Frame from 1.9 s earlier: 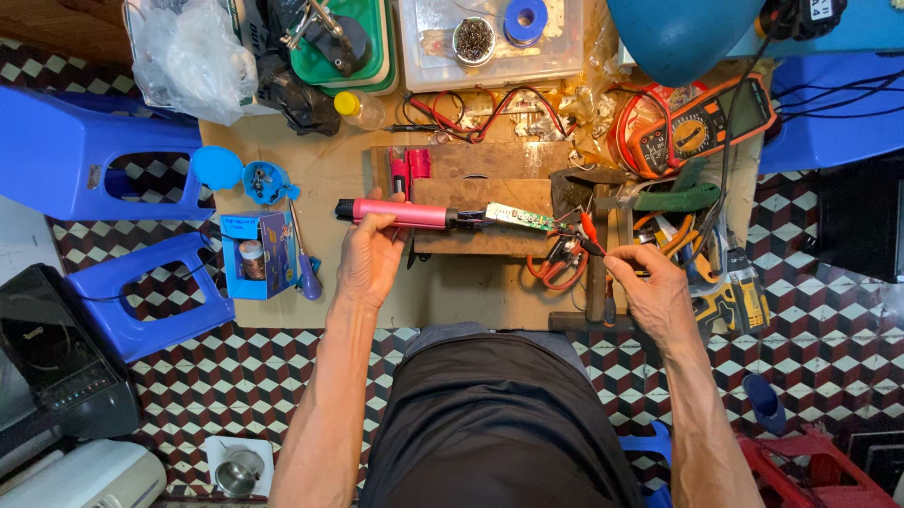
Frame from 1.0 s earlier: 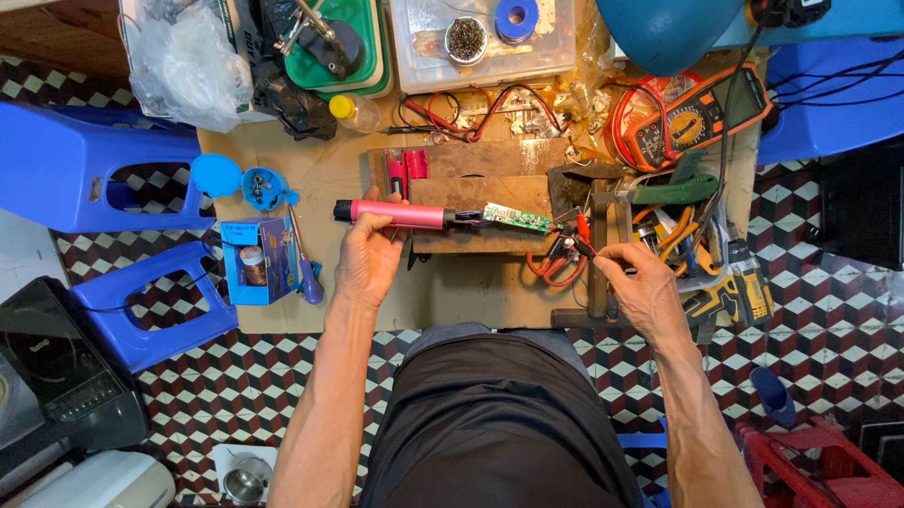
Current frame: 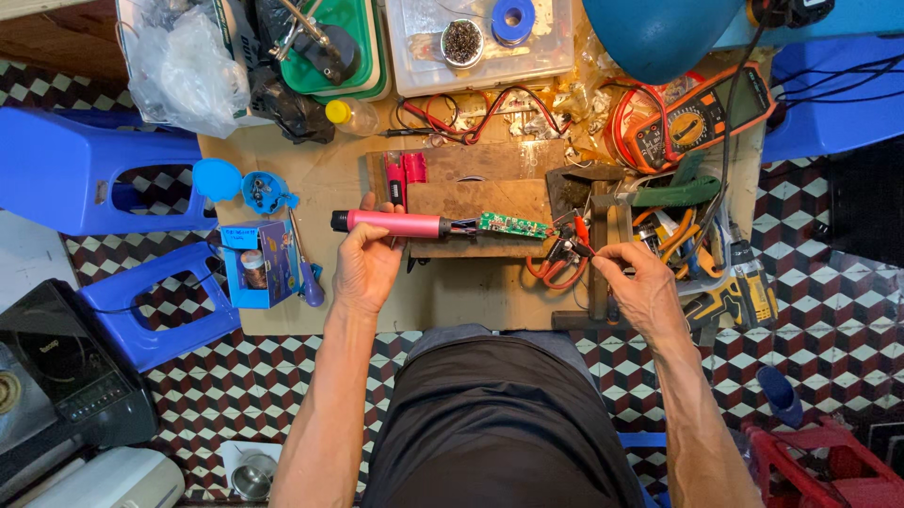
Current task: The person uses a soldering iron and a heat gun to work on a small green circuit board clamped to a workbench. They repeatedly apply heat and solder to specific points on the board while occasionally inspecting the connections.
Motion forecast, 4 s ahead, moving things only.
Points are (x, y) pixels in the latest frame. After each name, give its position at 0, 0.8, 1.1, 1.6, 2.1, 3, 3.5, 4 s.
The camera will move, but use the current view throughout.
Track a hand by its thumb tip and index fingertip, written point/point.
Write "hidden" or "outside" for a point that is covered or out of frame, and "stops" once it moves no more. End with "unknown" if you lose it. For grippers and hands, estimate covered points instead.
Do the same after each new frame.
pink hair styler with wired green circuit board: (418, 226) (417, 224) (422, 226) (399, 206) stops
test cord with alligator clips and white plug: (583, 250) (582, 251) (580, 254) (593, 245) hidden hidden outside outside
left hand: (380, 230)/(372, 196) (381, 229)/(374, 196) (370, 220)/(375, 200) (346, 242)/(371, 231) outside outside outside (492, 31)/outside
right hand: (598, 260)/(600, 258) (594, 262)/(595, 259) (592, 267)/(594, 256) (709, 197)/(704, 183) outside outside outside (886, 156)/outside

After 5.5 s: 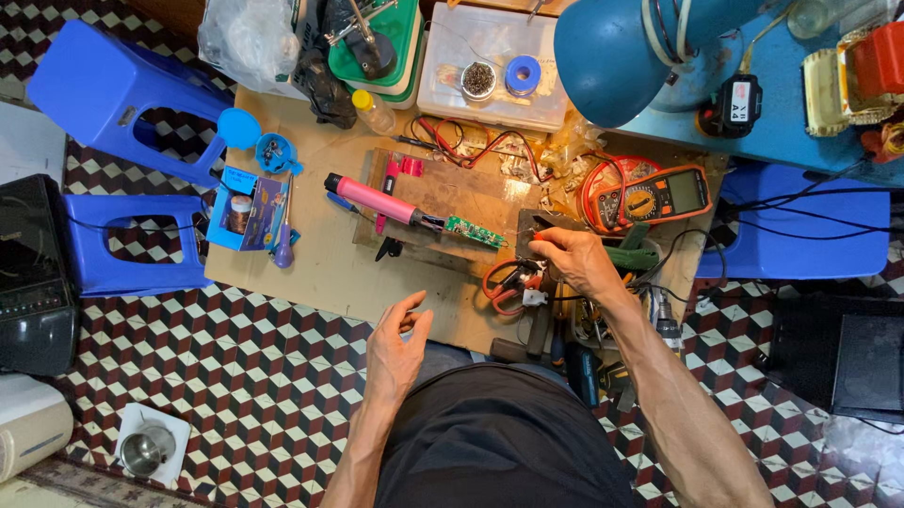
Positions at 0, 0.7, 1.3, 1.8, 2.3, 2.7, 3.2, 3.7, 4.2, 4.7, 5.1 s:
pink hair styler with wired green circuit board: (398, 210) (398, 210) (398, 211) (399, 212) (398, 213) (397, 215) (398, 216) (397, 215) (397, 218) (479, 218) (540, 228)
test cord with alligator clips and white plug: (537, 275) (533, 279) (527, 271) (526, 275) (524, 277) (523, 276) (520, 279) (518, 278) (544, 283) (544, 283) hidden
left hand: (427, 316)/(420, 295) (374, 219)/(372, 222) (385, 193)/(381, 213) (384, 194)/(381, 217) (384, 195)/(381, 222) (386, 196)/(383, 220) (385, 198)/(381, 222) (386, 197)/(382, 221) (376, 207)/(381, 214) (456, 237)/(471, 229) (491, 279)/(504, 290)
right hand: (537, 245)/(534, 242) (537, 277)/(544, 274) (532, 274)/(534, 253) (528, 277)/(529, 266) (530, 287)/(527, 278) (528, 295)/(525, 286) (525, 291)/(524, 289) (526, 287)/(528, 286) (541, 297)/(549, 273) (485, 215)/(476, 215) (533, 242)/(533, 241)

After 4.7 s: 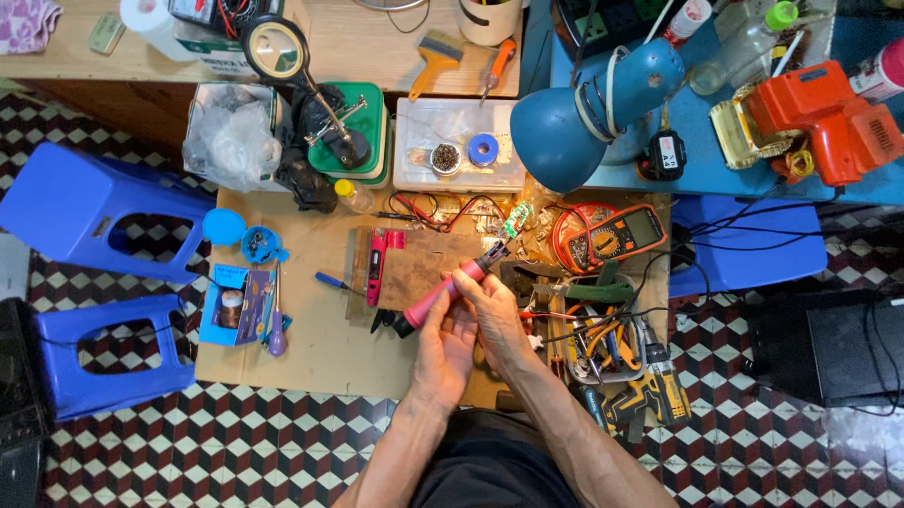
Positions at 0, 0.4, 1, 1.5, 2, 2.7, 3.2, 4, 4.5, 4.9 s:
pink hair styler with wired green circuit board: (462, 279) (526, 290) (532, 299) (533, 293) (535, 298) (527, 299) (530, 297) (530, 300) stops
left hand: (441, 297)/(453, 287) (479, 331)/(493, 340) (491, 246)/(501, 243) (488, 238)/(499, 246) (489, 245)/(501, 248) (501, 257)/(498, 253) (507, 264)/(496, 258) (496, 263)/(488, 257) (491, 258)/(480, 247) (483, 260)/(474, 247)
right hand: (464, 273)/(455, 274) (511, 291)/(511, 290) (517, 302)/(514, 293) (518, 296)/(530, 268) (521, 298)/(530, 266) (514, 303)/(525, 276) (515, 299)/(527, 273) (516, 300)/(528, 275) stops

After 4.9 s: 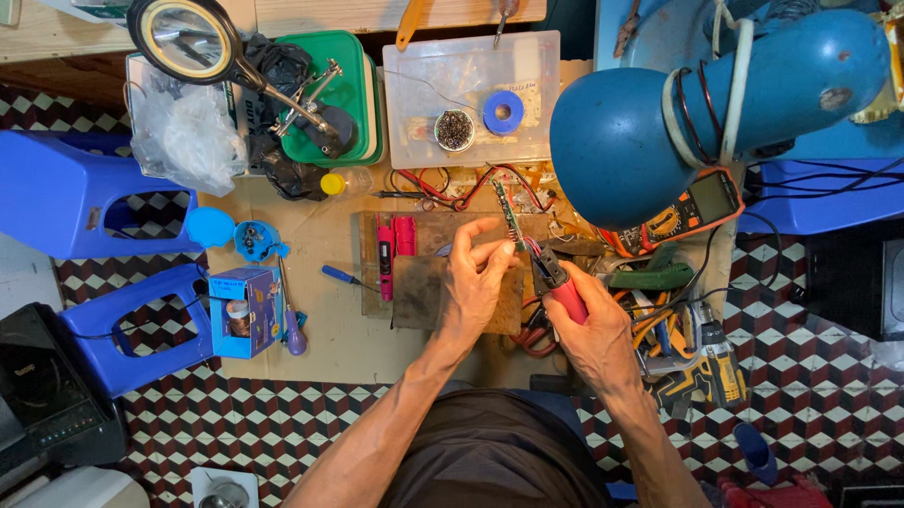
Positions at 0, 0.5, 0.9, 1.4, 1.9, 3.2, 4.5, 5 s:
pink hair styler with wired green circuit board: (565, 294) (564, 299) (561, 299) (557, 296) (554, 293) (554, 292) (498, 301) (498, 301)
left hand: (509, 244)/(495, 224) (510, 247)/(512, 233) (512, 244)/(516, 230) (502, 239)/(509, 232) (499, 234)/(513, 217) (495, 239)/(513, 230) (479, 232)/(500, 216) (483, 233)/(503, 216)
right hand: (550, 301)/(563, 261) (549, 306)/(558, 266) (549, 306)/(558, 263) (543, 304)/(552, 264) (535, 300)/(538, 276) (536, 296)/(532, 283) (489, 319)/(505, 276) (488, 319)/(503, 274)

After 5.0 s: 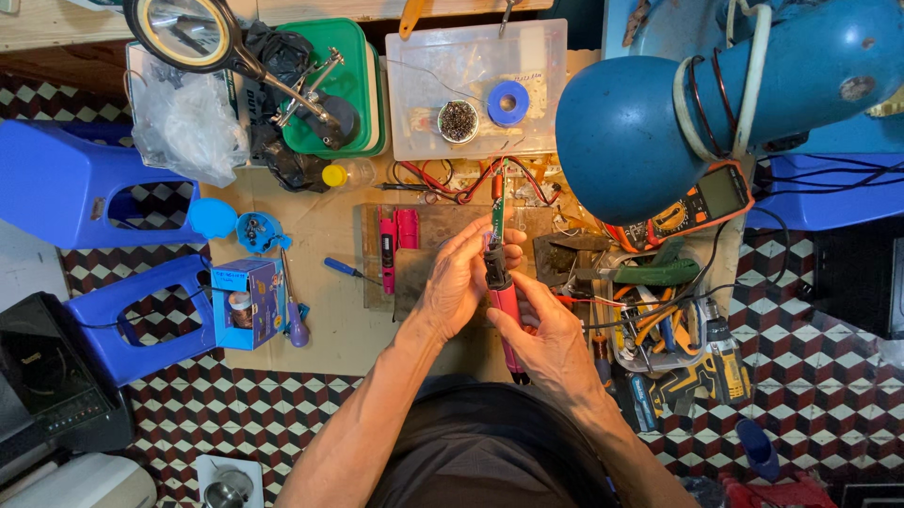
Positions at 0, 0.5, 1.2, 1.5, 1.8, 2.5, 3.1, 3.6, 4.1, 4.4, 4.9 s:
pink hair styler with wired green circuit board: (501, 298) (502, 298) (503, 298) (521, 294) (516, 293) (480, 279) (505, 274) stops
left hand: (487, 229)/(508, 211) (488, 231)/(511, 212) (485, 229)/(507, 213) (485, 230)/(496, 214) (483, 230)/(496, 213) (461, 213)/(473, 200) (488, 209)/(500, 191) (490, 209)/(501, 193) (486, 210)/(506, 201) (484, 206)/(505, 200) (489, 214)/(499, 197)
right hand: (492, 317)/(507, 271) (493, 317)/(504, 273) (495, 317)/(506, 274) (514, 309)/(522, 275) (508, 307)/(513, 276) (476, 283)/(483, 266) (512, 200)/(505, 194) (510, 193)/(504, 190) (515, 189)/(528, 174) (507, 190)/(518, 170) (520, 189)/(530, 175)

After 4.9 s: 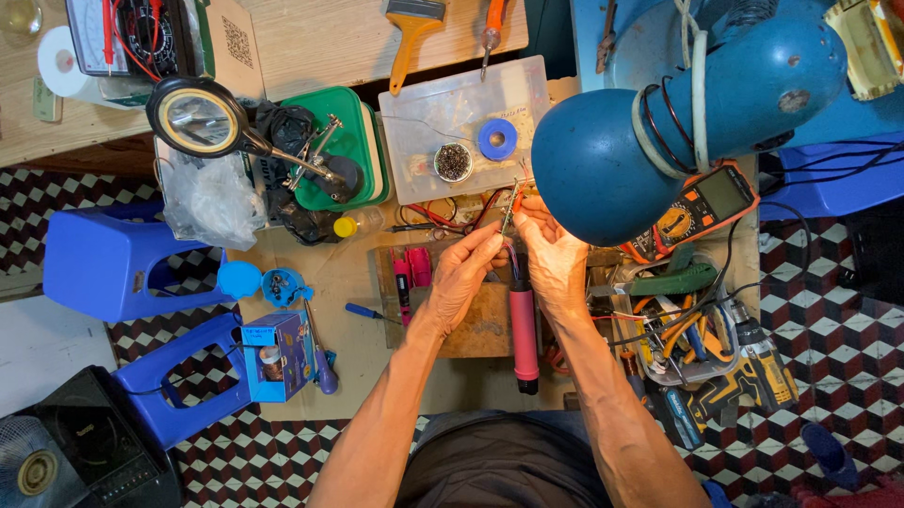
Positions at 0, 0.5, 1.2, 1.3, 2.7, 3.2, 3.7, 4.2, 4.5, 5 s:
right hand: (519, 214)/(528, 199) (518, 216)/(530, 194) (523, 217)/(522, 197) (523, 217)/(522, 197) (524, 217)/(531, 195) (526, 225)/(534, 207) (523, 226)/(537, 208) stops

